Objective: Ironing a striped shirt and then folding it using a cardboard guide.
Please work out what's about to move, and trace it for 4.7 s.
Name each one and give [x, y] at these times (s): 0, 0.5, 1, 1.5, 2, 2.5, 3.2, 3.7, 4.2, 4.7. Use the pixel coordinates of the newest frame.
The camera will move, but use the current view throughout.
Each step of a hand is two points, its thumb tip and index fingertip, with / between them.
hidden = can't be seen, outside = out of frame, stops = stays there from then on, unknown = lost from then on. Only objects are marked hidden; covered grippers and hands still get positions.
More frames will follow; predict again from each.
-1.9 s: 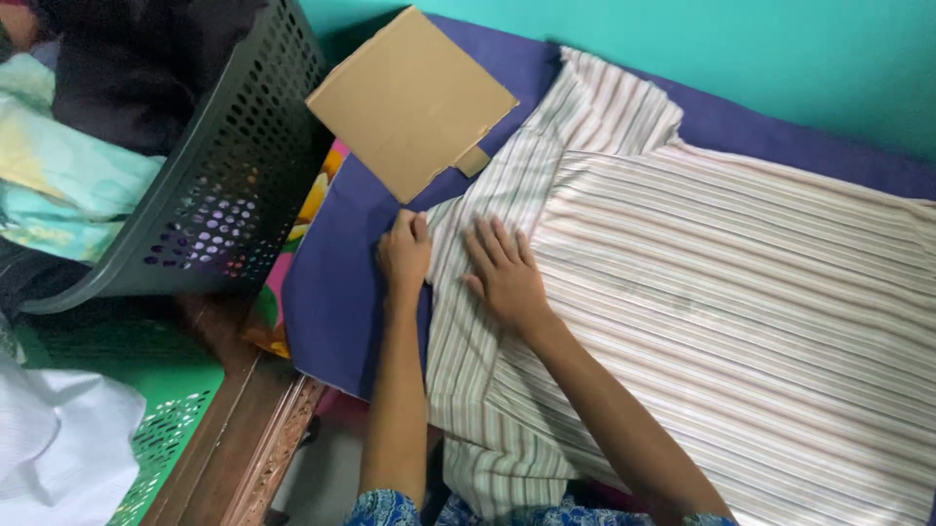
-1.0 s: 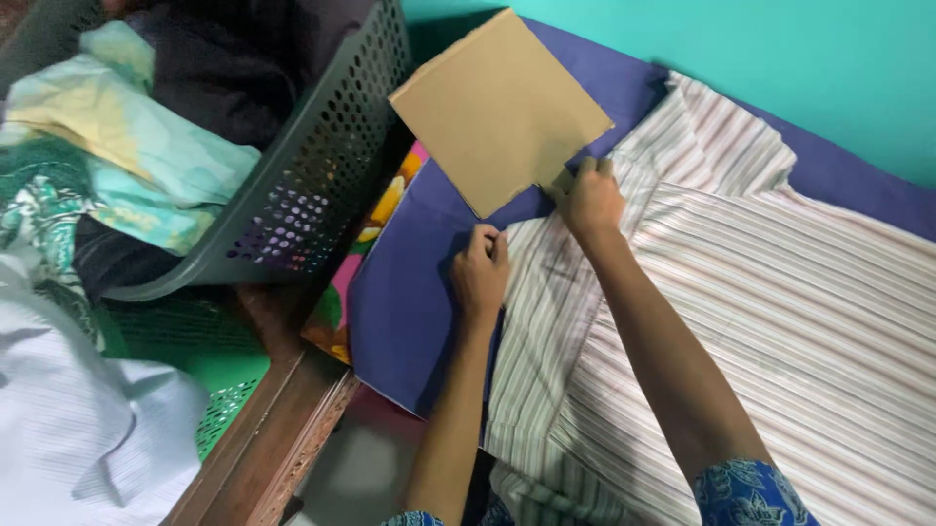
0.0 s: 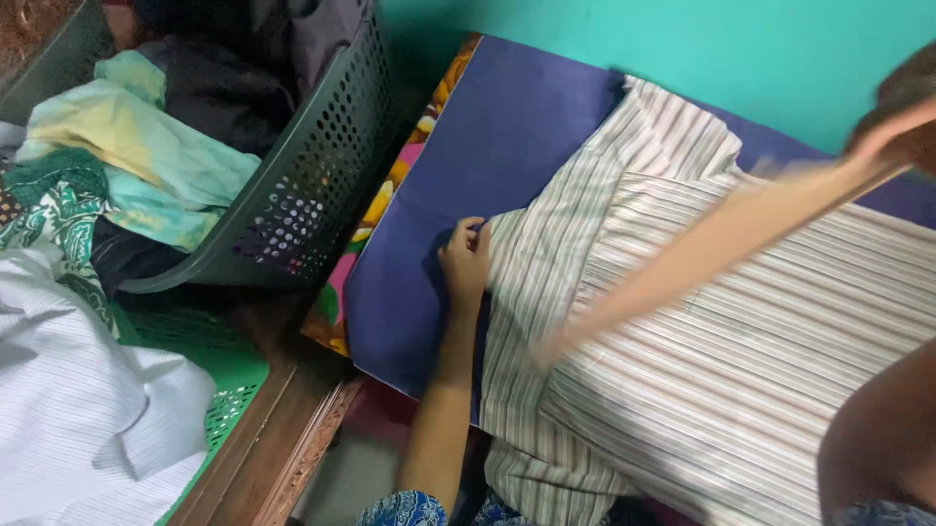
brown cardboard folding guide: [530, 204] [592, 358] [596, 353] [602, 298] [582, 291] [589, 301] [628, 303] stops
left hand: [486, 227]/[479, 222] [481, 231]/[473, 226] [493, 243]/[485, 234] [479, 245]/[482, 237] [483, 247]/[478, 234] [484, 246]/[483, 231] [484, 245]/[481, 237] [464, 248]/[460, 238] [477, 443]/[475, 431] [458, 498]/[439, 449]

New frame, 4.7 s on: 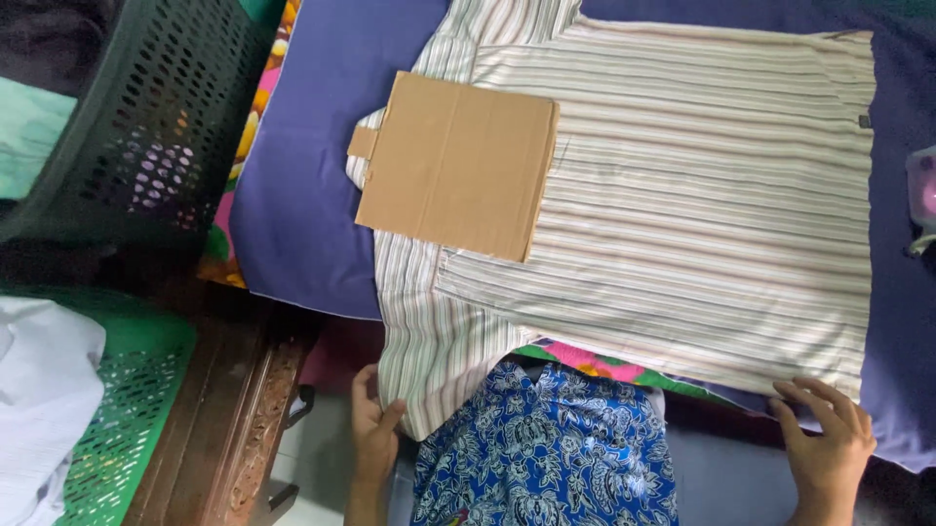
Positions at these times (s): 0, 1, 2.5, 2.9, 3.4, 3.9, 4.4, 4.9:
striped short-sleeved shirt: [629, 197] [636, 166] [632, 172] [629, 187] [628, 161] [632, 167] stops
left hand: [404, 398]/[382, 365] [494, 171]/[481, 130] [452, 177]/[427, 139] [484, 139]/[464, 109] [427, 193]/[433, 169] [446, 181]/[433, 188] [447, 152]/[435, 156] [499, 200]/[500, 170]
right hand: [776, 403]/[786, 393] [818, 293]/[825, 284] [661, 198]/[664, 186] [556, 173]/[580, 152] [569, 231]/[558, 215] [565, 222]/[581, 200] [553, 214]/[568, 217] [514, 217]/[514, 180]

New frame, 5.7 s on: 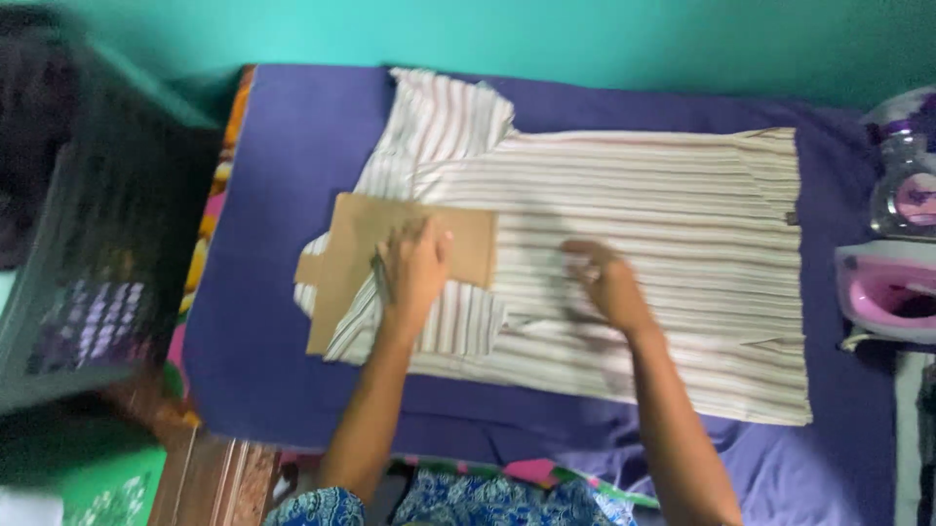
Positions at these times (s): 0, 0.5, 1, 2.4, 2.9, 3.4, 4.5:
striped short-sleeved shirt: [563, 263] [569, 283] [580, 318] [574, 320] [572, 320] [570, 313] [568, 320]
left hand: [447, 238]/[436, 221] [433, 105]/[400, 108] [384, 362]/[391, 336] [481, 225]/[479, 220] [478, 223]/[478, 218] [382, 220]/[363, 212] [387, 224]/[370, 214]
right hand: [572, 270]/[568, 248] [728, 174]/[733, 159] [757, 365]/[756, 354] [770, 251]/[769, 242] [717, 249]/[739, 248] [776, 303]/[799, 300] [793, 307]/[796, 300]

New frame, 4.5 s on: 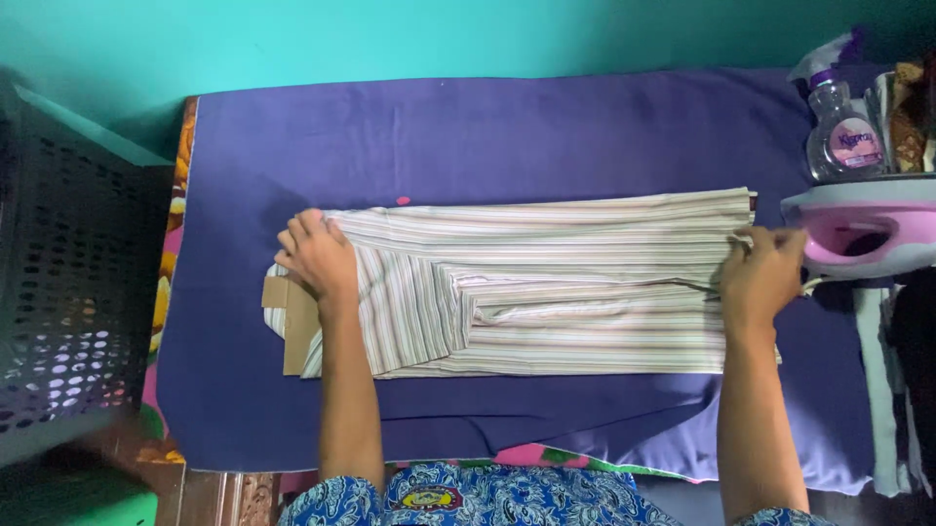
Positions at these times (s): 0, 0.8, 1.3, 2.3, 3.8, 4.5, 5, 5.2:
left hand: [336, 223]/[318, 214] [468, 202]/[463, 202] [495, 249]/[497, 216] [430, 259]/[439, 233] [335, 237]/[319, 226] [338, 235]/[329, 217] stops
right hand: [736, 243]/[737, 236] [702, 183]/[704, 183] [572, 255]/[569, 215] [631, 233]/[633, 200] [437, 231]/[449, 196] [452, 226]/[464, 206] [450, 225]/[460, 207] [451, 228]/[461, 213]

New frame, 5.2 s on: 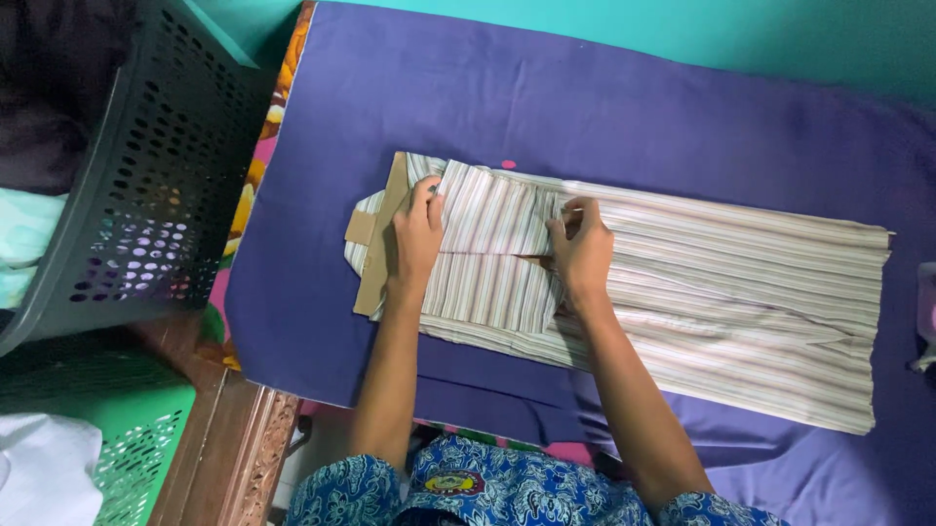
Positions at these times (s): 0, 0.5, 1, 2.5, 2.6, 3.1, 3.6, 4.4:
striped short-sleeved shirt: [632, 292] [633, 293] [630, 293] [609, 287] [611, 286] [662, 308] [571, 277] [583, 266]
left hand: [438, 196]/[434, 177] [519, 219]/[520, 179] [496, 226]/[495, 184] [878, 254]/[909, 244] [885, 261]/[931, 253] [858, 226]/outside [726, 213]/[725, 202] [804, 220]/[807, 206]
right hand: [552, 221]/[569, 209] [553, 223]/[566, 206] [499, 229]/[513, 190] [879, 420]/[885, 423] [880, 424]/[884, 426] [789, 432]/[809, 420] [742, 393]/[764, 376] [725, 382]/[743, 352]

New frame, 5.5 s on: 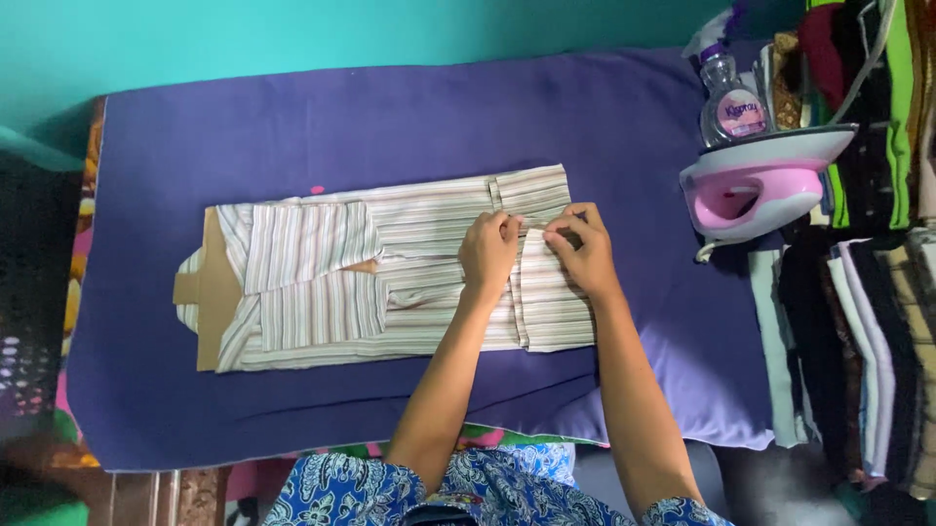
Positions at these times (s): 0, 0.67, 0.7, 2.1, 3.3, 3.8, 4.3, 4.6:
brown cardboard folding guide: [215, 289] [215, 289] [215, 289] [215, 289] [215, 289] [220, 296] [331, 255] [328, 262]
striped short-sleeved shirt: [402, 275] [395, 272] [396, 275] [384, 278] [298, 294] [319, 298] [400, 333] [390, 344]
left hand: [520, 217]/[509, 229] [580, 344]/[577, 335] [582, 350]/[582, 337] [541, 340]/[538, 336] [215, 382]/[218, 382] [222, 369]/[218, 369] [280, 323]/[280, 317] [291, 371]/[271, 368]
right hand: [543, 237]/[548, 230] [548, 219]/[555, 211] [549, 213]/[557, 203] [557, 171]/[545, 162] [217, 227]/[214, 229] [227, 233]/[232, 227] [387, 218]/[393, 214] [463, 259]/[471, 245]

